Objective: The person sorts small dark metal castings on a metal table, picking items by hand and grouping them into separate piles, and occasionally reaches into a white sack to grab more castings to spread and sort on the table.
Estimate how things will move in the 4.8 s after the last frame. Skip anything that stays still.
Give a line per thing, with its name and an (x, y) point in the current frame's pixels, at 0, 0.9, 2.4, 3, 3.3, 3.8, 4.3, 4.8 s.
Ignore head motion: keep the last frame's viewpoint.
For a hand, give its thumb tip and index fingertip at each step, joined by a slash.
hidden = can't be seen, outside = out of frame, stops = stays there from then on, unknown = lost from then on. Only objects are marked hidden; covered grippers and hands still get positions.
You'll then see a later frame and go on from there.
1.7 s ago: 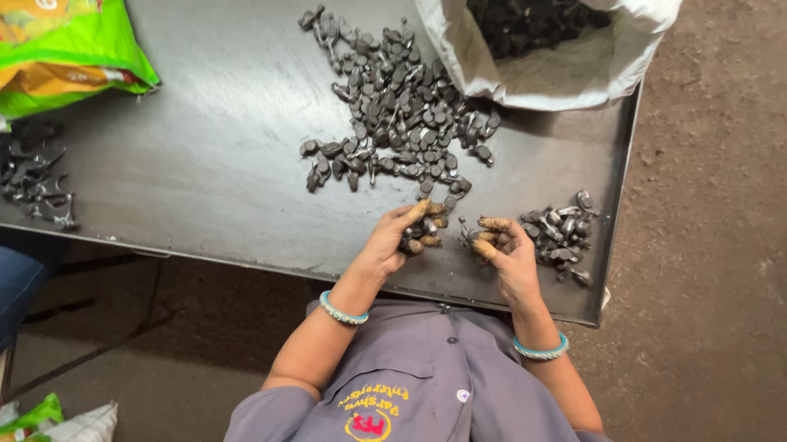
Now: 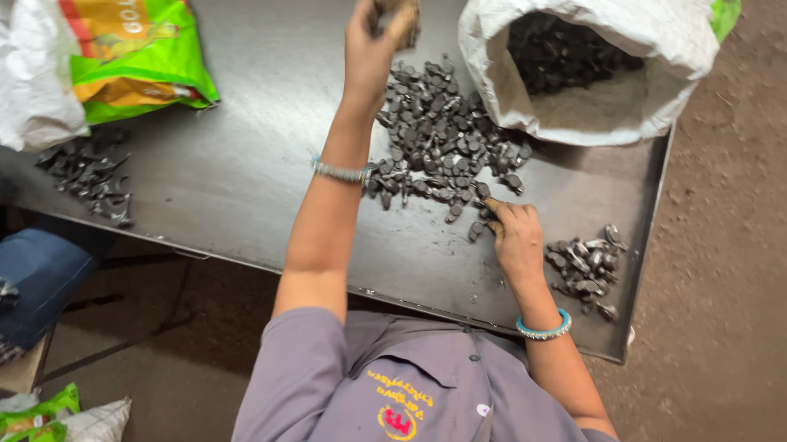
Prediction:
handful of dark metal castings: hidden hidden hidden (445, 255) (434, 248) (430, 249) (462, 261) (461, 272)
left hand: (425, 32)/(419, 12) (426, 55)/(412, 32) (442, 251)/(425, 206) (449, 234)/(463, 240) (432, 232)/(438, 233) (452, 254)/(431, 234) (486, 262)/(477, 249) (471, 250)/(478, 258)
right hand: (494, 225)/(490, 200) (471, 217)/(485, 181) (525, 261)/(521, 251) (487, 251)/(490, 233) (491, 272)/(486, 255) (497, 266)/(512, 248) (533, 264)/(522, 253) (490, 235)/(505, 213)

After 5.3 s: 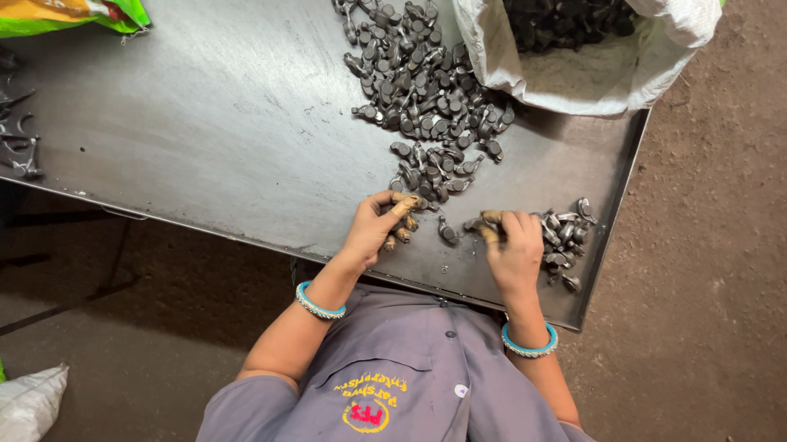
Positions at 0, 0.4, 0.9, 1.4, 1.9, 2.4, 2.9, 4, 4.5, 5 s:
handful of dark metal castings: (397, 225) (400, 223) (422, 232) (422, 239) (390, 212) (403, 218) (426, 242) (430, 249) (434, 241) hidden
small dark metal casting: hidden hidden hidden hidden hidden (491, 220) (474, 228) (471, 225) (498, 231) (559, 224)
left hand: (411, 200)/(418, 203) (424, 216)/(415, 200) (444, 227)/(439, 214) (423, 210)/(436, 219) (386, 182)/(398, 190) (399, 190)/(408, 201) (431, 211)/(449, 222) (448, 229)/(448, 229) (459, 219)/(459, 218) (554, 24)/(549, 10)
right hand: (481, 232)/(488, 217) (458, 231)/(475, 215) (494, 234)/(495, 214) (471, 239)/(469, 219) (434, 222)/(461, 198) (498, 223)/(494, 208) (485, 232)/(480, 219) (485, 230)/(492, 213) (510, 234)/(516, 220) (559, 231)/(564, 217)

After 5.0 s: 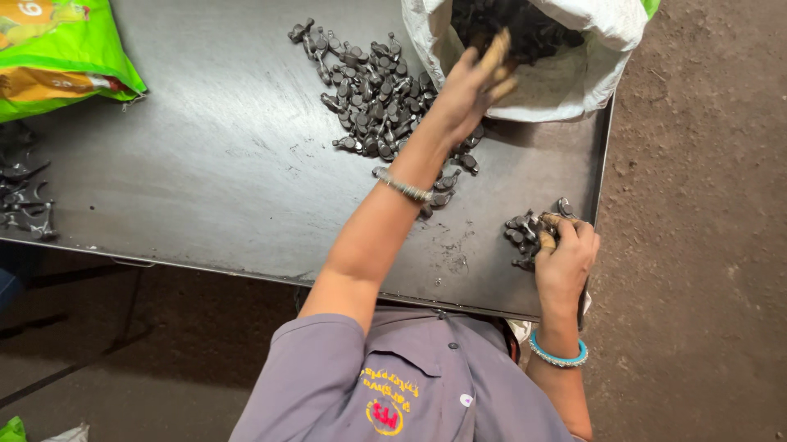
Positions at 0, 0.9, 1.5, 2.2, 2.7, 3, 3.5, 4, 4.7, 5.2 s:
handful of dark metal castings: hidden hidden hidden (399, 236) (425, 241) (431, 256) (419, 243) (396, 240) (417, 253) (406, 248)
left hand: (505, 45)/(500, 33) (404, 230)/(395, 181) (415, 234)/(404, 199) (397, 210)/(414, 218) (455, 244)/(448, 232) (446, 241)/(450, 248) (416, 217)/(434, 229) (394, 214)/(408, 222) (417, 225)/(437, 231) (403, 221)/(423, 231)
right hand: (547, 233)/(550, 219) (465, 246)/(461, 229) (471, 236)/(473, 228) (453, 211)/(453, 193) (478, 228)/(483, 215) (477, 232)/(477, 217) (475, 238)/(479, 225) (469, 232)/(475, 214) (462, 216)/(463, 195) (488, 227)/(484, 217)

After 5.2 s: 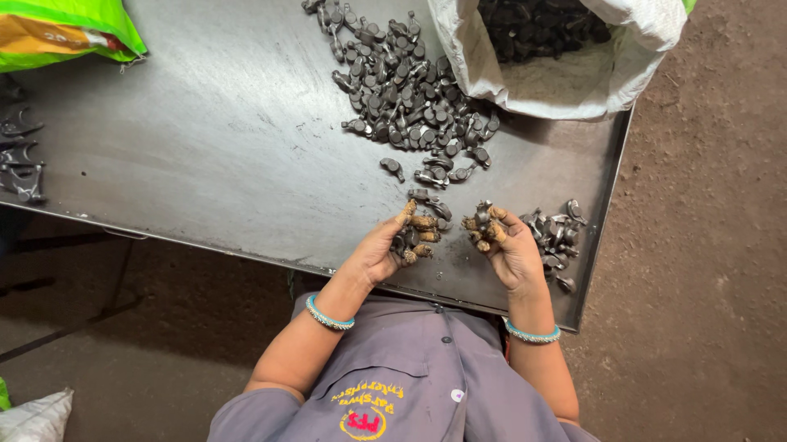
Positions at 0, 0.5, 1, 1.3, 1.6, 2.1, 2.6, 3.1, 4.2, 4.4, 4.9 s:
handful of dark metal castings: (407, 238) (418, 243) (388, 231) (398, 232) (412, 243) (418, 248) (423, 244) hidden hidden hidden hidden
small dark metal casting: hidden hidden (465, 209) (463, 210) (478, 216) (480, 229) (469, 239) (550, 240) hidden hidden hidden
small dark metal casting: hidden hidden hidden hidden hidden hidden hidden hidden (472, 209) (473, 233) (464, 235)
left hand: (407, 210)/(426, 222) (413, 214)/(436, 220) (396, 210)/(403, 197) (409, 214)/(414, 199) (424, 227)/(431, 215) (427, 231)/(433, 224) (433, 223)/(442, 218) (551, 12)/outside (436, 212)/(430, 176) (452, 238)/(444, 211) (449, 244)/(444, 232)
right hand: (492, 223)/(488, 212) (462, 222)/(463, 214) (463, 215)/(475, 196) (467, 219)/(477, 200) (481, 225)/(492, 209) (490, 232)/(483, 219) (478, 244)/(476, 227) (541, 241)/(560, 236) (474, 218)/(483, 202) (487, 236)/(494, 218) (478, 238)/(481, 222)

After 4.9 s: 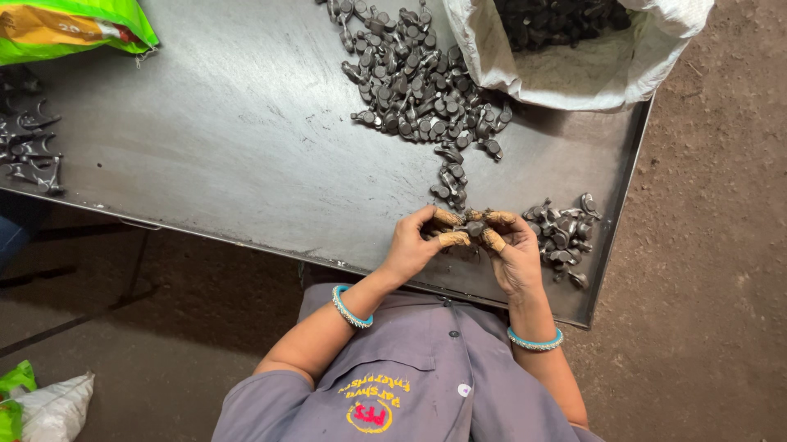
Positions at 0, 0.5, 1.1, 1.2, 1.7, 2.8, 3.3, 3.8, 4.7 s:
small dark metal casting: hidden hidden (468, 200) (478, 210) (488, 225) (476, 227) (473, 227) (473, 228) hidden
left hand: (459, 237)/(454, 225) (441, 216)/(448, 221) (433, 198)/(429, 185) (437, 201)/(434, 190) (441, 212)/(450, 214) (458, 231)/(455, 225) (454, 230)/(455, 233) (458, 243)/(458, 244) (444, 191)/(453, 144)
right hand: (489, 232)/(492, 216) (467, 233)/(469, 219) (462, 211)/(480, 192) (473, 218)/(490, 199) (499, 225)/(493, 214) (491, 219)/(491, 206) (494, 221)/(486, 214) (488, 222)/(480, 212) (458, 240)/(461, 214)

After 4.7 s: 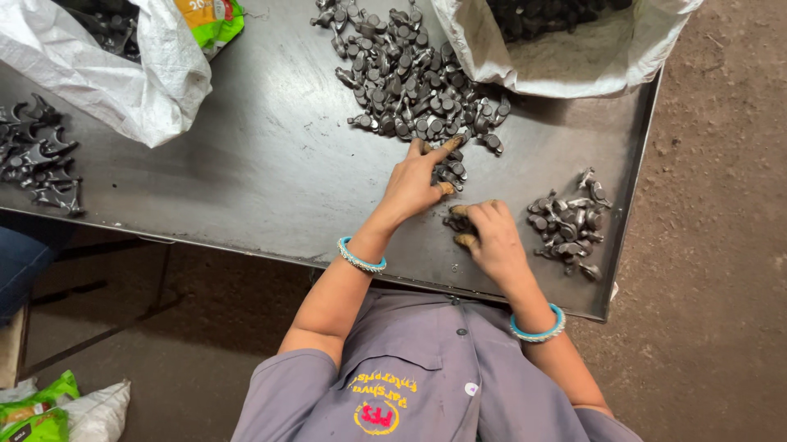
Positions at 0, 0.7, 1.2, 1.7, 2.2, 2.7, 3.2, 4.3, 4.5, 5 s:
handful of dark metal castings: hidden (430, 210) (421, 224) (424, 222) (428, 228) (425, 225) (427, 222) (450, 214) (458, 198) (523, 45)
left hand: (449, 189)/(454, 141) (454, 212)/(455, 185) (420, 197)/(436, 203) (420, 199)/(435, 201) (424, 195)/(448, 206) (420, 193)/(445, 204) (411, 194)/(434, 197) (447, 186)/(466, 191) (453, 171)/(473, 173) outside/(532, 12)
right hand: (465, 237)/(466, 210) (509, 223)/(499, 215) (470, 215)/(475, 190) (495, 211)/(497, 200) (463, 193)/(468, 172) (495, 199)/(494, 187) (461, 207)/(463, 188) (508, 202)/(511, 188) (543, 204)/(544, 193) (531, 198)/(532, 186)

